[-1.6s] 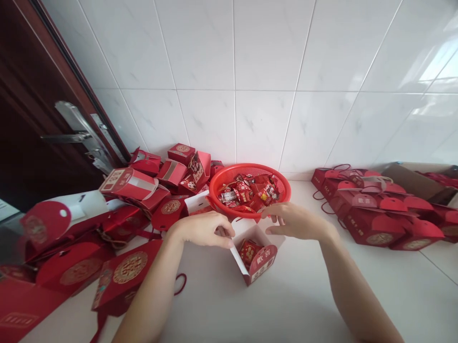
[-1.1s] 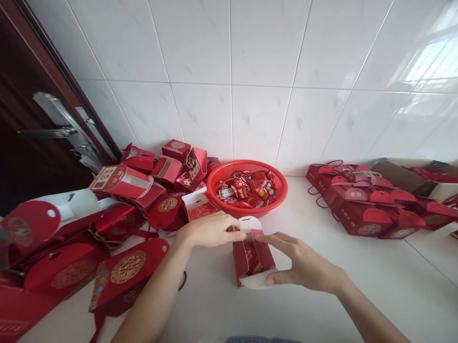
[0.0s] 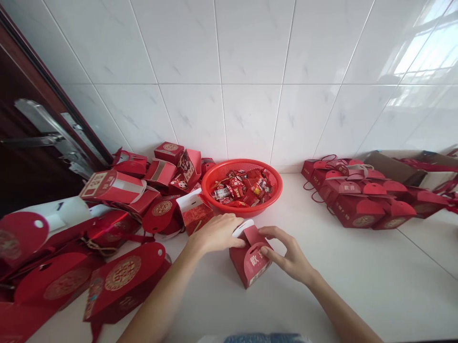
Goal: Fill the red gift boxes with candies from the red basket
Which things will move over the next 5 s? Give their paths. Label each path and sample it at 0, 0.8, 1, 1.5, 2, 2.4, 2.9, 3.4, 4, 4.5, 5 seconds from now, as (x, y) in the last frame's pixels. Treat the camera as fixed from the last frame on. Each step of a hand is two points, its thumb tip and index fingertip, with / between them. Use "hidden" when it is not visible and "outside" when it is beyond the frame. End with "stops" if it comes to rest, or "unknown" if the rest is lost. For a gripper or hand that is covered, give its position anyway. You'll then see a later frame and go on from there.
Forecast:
red gift box with printed characters: (250, 255) (264, 256) (265, 250) (336, 248) (412, 232) (401, 228) stops
red gift box with gold emblem and cord handles: (126, 281) (126, 281) (126, 281) (126, 281) (126, 281) (126, 281) (126, 281) (130, 285) (256, 244) (253, 249) (252, 251)
left hand: (242, 242)/(240, 235) (270, 250)/(259, 244) (271, 237)/(264, 235) (277, 231)/(279, 231) (279, 239)/(276, 245) (277, 241)/(276, 245) (210, 240)/(215, 237) (152, 276)/(156, 243) (252, 243)/(255, 220) (245, 224)/(248, 224) (246, 226)/(246, 224)
right hand: (262, 247)/(258, 235) (269, 239)/(265, 226) (259, 258)/(262, 225) (332, 248)/(336, 233) (405, 224)/(416, 218) (411, 208)/(425, 205) (274, 251)/(266, 248) (282, 237)/(277, 238) (279, 232)/(274, 220) (257, 244)/(267, 264) (260, 267)/(259, 281)

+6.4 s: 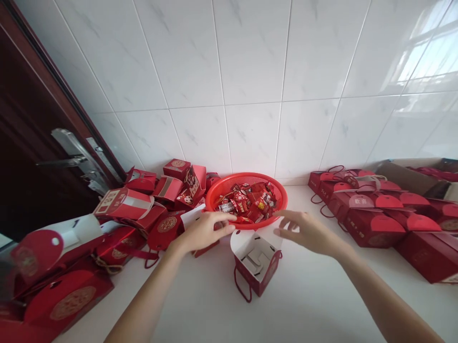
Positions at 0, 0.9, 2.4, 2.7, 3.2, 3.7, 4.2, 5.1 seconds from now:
handful of red-wrapped candies: hidden hidden (260, 184) (257, 190) (248, 194) (257, 196) (260, 198) (254, 196)
left hand: (235, 226)/(238, 220) (238, 208)/(242, 205) (228, 224)/(229, 217) (233, 214)/(235, 213) (244, 197)/(246, 187) (229, 216)/(231, 216) (232, 223)/(230, 221) (243, 194)/(243, 189)
right hand: (275, 227)/(269, 219) (251, 202)/(249, 200) (262, 186)/(263, 183) (260, 192)/(262, 184) (251, 196)/(252, 196) (259, 194)/(267, 197) (259, 190)/(266, 197) (254, 188)/(258, 193)

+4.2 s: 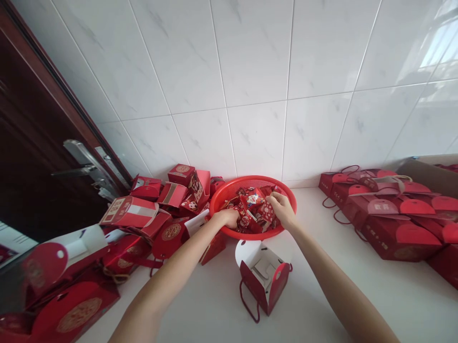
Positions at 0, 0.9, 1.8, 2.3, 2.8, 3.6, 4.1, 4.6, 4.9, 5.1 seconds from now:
handful of red-wrapped candies: (267, 205) (260, 203) (263, 204) (263, 204) (264, 204) (259, 202) (257, 203) (256, 206) (256, 204) (259, 202)
left hand: (238, 230)/(236, 228) (248, 201)/(248, 195) (244, 220)/(247, 219) (246, 229)/(252, 220) (234, 216)/(240, 212) (252, 202)/(250, 200) (252, 200)/(251, 198) (255, 205)/(254, 199) (248, 195)/(250, 196) (240, 191)/(245, 199)
right hand: (265, 196)/(273, 204) (259, 195)/(264, 200) (262, 194)/(266, 195) (263, 194)/(267, 194) (263, 194)/(266, 194) (261, 195)/(264, 195) (257, 197)/(259, 197) stops

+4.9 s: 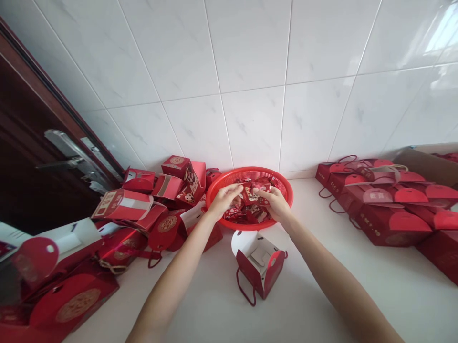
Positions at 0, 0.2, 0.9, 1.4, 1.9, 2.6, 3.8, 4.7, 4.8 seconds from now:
handful of red-wrapped candies: (252, 195) (255, 193) (259, 191) (261, 192) (260, 192) (261, 193) (254, 203) (255, 235) (255, 236)
left hand: (244, 186)/(246, 187) (236, 182)/(242, 190) (228, 189)/(230, 183) (240, 227)/(246, 223) (239, 227)/(243, 223) (239, 202)/(239, 200) (245, 205)/(244, 191) (236, 268)/(240, 256) (235, 270)/(238, 258)
right hand: (252, 188)/(254, 189) (254, 186)/(256, 187) (256, 185)/(260, 186) (256, 185)/(259, 186) (257, 186)/(259, 187) (256, 185)/(259, 187) (256, 191)/(256, 188) (252, 242)/(249, 241) (253, 244)/(251, 245)

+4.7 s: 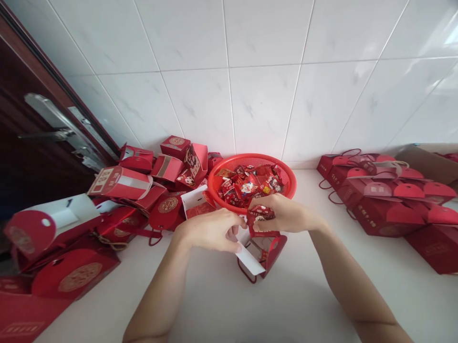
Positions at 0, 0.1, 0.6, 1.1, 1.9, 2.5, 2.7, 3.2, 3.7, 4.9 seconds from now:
red gift box with gold emblem and cord handles: (260, 251) (261, 251) (260, 251) (260, 251) (261, 250) (268, 255) (274, 263) (273, 265) (271, 267) (270, 251)
handful of red-wrapped candies: (260, 219) (260, 220) (261, 221) (264, 204) (263, 252) (263, 252) (263, 252) hidden hidden hidden
left hand: (239, 249)/(242, 239) (237, 251)/(240, 240) (237, 253)/(243, 235) (237, 254)/(245, 230) (238, 250)/(242, 226) (246, 266)/(249, 226) (248, 277)/(252, 236) (257, 249)/(264, 231) (282, 251)/(264, 250) (266, 250)/(273, 225)
right hand: (257, 225)/(254, 225) (257, 228)/(255, 228) (254, 232)/(252, 225) (257, 213)/(258, 211) (274, 215)/(267, 213) (286, 267)/(285, 246) (292, 277)/(287, 245) (294, 291)/(280, 250) (294, 267)/(278, 244) (283, 240)/(279, 238)

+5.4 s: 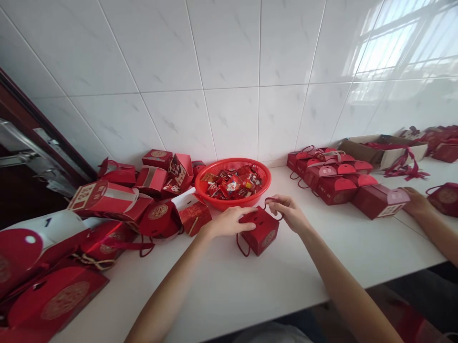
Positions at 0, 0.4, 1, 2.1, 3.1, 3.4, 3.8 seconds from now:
red gift box with gold emblem and cord handles: (259, 232) (260, 236) (252, 246) (372, 214) (382, 203) (378, 202) (363, 191)
left hand: (256, 226)/(258, 208) (253, 222)/(255, 203) (256, 206)/(260, 194) (285, 254)/(290, 252) (284, 255)/(289, 256) (284, 256)/(289, 257) (260, 231)/(263, 232)
right hand: (268, 204)/(266, 205) (261, 208)/(259, 208) (256, 213)/(254, 210) (372, 184)/(373, 185) (374, 199)/(384, 197) (369, 193)/(382, 189) (335, 181)/(333, 181)

